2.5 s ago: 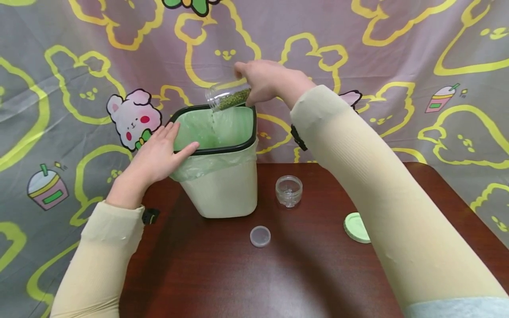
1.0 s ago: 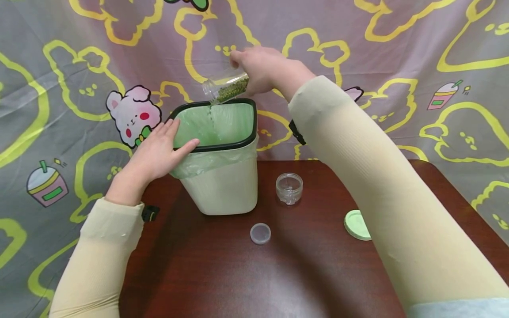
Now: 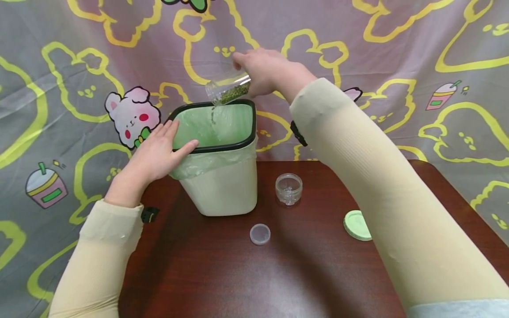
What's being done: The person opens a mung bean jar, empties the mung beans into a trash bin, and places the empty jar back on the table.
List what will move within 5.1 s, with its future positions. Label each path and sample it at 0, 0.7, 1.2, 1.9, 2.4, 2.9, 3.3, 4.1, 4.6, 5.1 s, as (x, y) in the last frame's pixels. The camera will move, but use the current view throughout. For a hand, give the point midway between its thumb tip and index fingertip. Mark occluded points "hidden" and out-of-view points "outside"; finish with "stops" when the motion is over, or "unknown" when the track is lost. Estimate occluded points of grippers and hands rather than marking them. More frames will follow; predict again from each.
right hand: (242, 80) (242, 77) (243, 79) (242, 76) (242, 75) (243, 79) (241, 68) (244, 78) (244, 77) (241, 69)

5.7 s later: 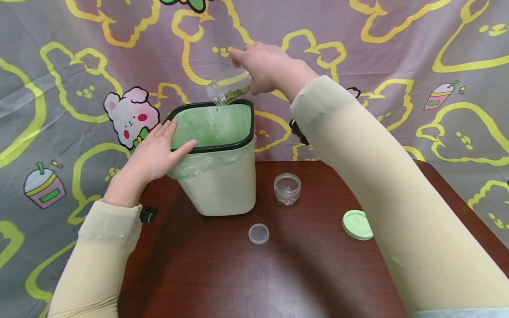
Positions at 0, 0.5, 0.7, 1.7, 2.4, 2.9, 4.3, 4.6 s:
right hand: (244, 74) (242, 71) (242, 71) (244, 72) (247, 76) (243, 66) stops

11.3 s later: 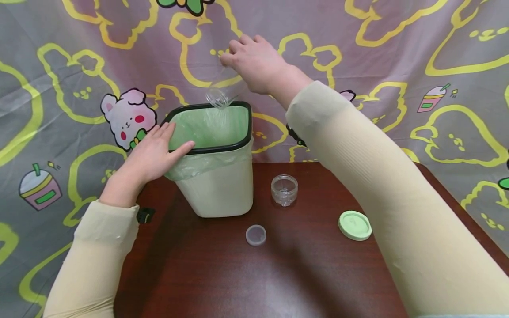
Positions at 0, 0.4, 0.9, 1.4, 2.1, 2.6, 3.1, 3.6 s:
tall clear plastic jar: (227, 87) (230, 86) (238, 78) (262, 104) (306, 140) (313, 157) (319, 168) (318, 179)
right hand: (237, 65) (244, 72) (249, 84) (269, 118) (304, 148) (311, 164) (317, 173) (316, 184)

